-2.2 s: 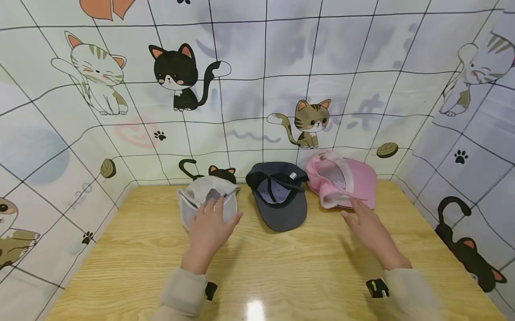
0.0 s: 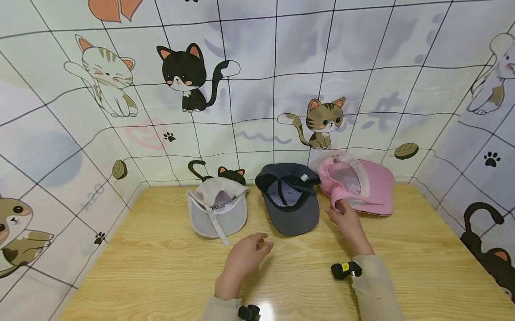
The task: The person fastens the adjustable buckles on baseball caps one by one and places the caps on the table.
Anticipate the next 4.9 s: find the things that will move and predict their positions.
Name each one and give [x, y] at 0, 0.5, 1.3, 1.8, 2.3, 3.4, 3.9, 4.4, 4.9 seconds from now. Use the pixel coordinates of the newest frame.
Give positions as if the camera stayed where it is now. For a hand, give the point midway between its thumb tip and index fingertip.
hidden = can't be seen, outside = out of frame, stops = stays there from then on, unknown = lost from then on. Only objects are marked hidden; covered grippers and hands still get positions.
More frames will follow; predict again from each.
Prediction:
pink baseball cap: [355, 185] [355, 185] [360, 202] [355, 210] [341, 224] [306, 252] [300, 256] [299, 247] [294, 240]
left hand: [274, 239] [272, 240] [273, 240] [274, 239] [277, 234] [308, 249] [311, 247] [301, 235] [293, 232]
right hand: [333, 205] [343, 205] [383, 191] [381, 190] [370, 199] [303, 227] [288, 236] [298, 215] [326, 196]

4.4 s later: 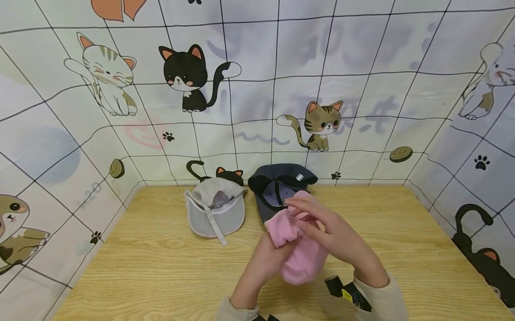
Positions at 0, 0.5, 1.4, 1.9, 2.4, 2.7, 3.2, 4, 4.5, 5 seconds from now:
pink baseball cap: [299, 244] [294, 238] [284, 232] [279, 229] [274, 223] [274, 222] [273, 222] [279, 214] [279, 210] [283, 211]
left hand: [300, 234] [292, 231] [282, 221] [278, 218] [270, 212] [267, 211] [260, 211] [263, 207] [265, 207] [279, 214]
right hand: [297, 214] [324, 196] [313, 217] [304, 235] [303, 236] [310, 235] [312, 230] [321, 211] [320, 205] [316, 208]

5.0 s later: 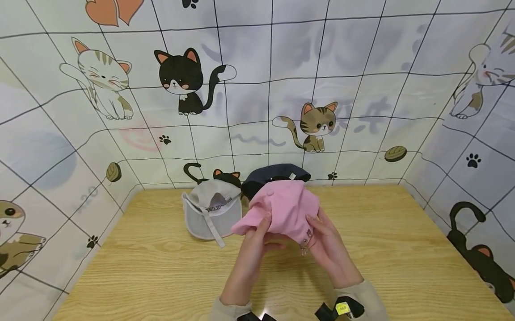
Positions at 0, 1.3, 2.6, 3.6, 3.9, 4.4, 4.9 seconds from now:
pink baseball cap: [280, 211] [291, 209] [290, 211] [285, 209] [283, 209] [277, 208] [275, 208]
left hand: [276, 215] [273, 228] [263, 230] [252, 207] [249, 206] [243, 208] [242, 207]
right hand: [312, 208] [324, 208] [327, 211] [327, 210] [326, 210] [323, 209] [316, 209]

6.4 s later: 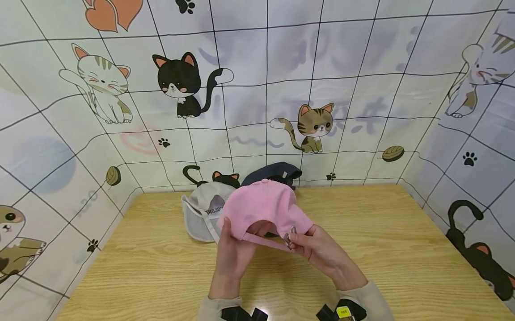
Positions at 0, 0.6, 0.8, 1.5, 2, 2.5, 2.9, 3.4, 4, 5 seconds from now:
left hand: [242, 210] [285, 235] [295, 244] [298, 248] [296, 256] [287, 246] [279, 242] [278, 240] [283, 235] [282, 232]
right hand: [293, 234] [298, 229] [298, 230] [300, 227] [303, 229] [301, 227] [302, 229] [300, 231] [298, 229] [293, 226]

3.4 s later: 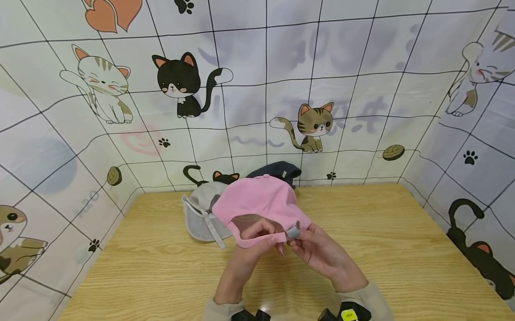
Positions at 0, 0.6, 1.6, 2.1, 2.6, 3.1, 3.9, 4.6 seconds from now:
left hand: [278, 240] [282, 235] [281, 231] [282, 231] [281, 230] stops

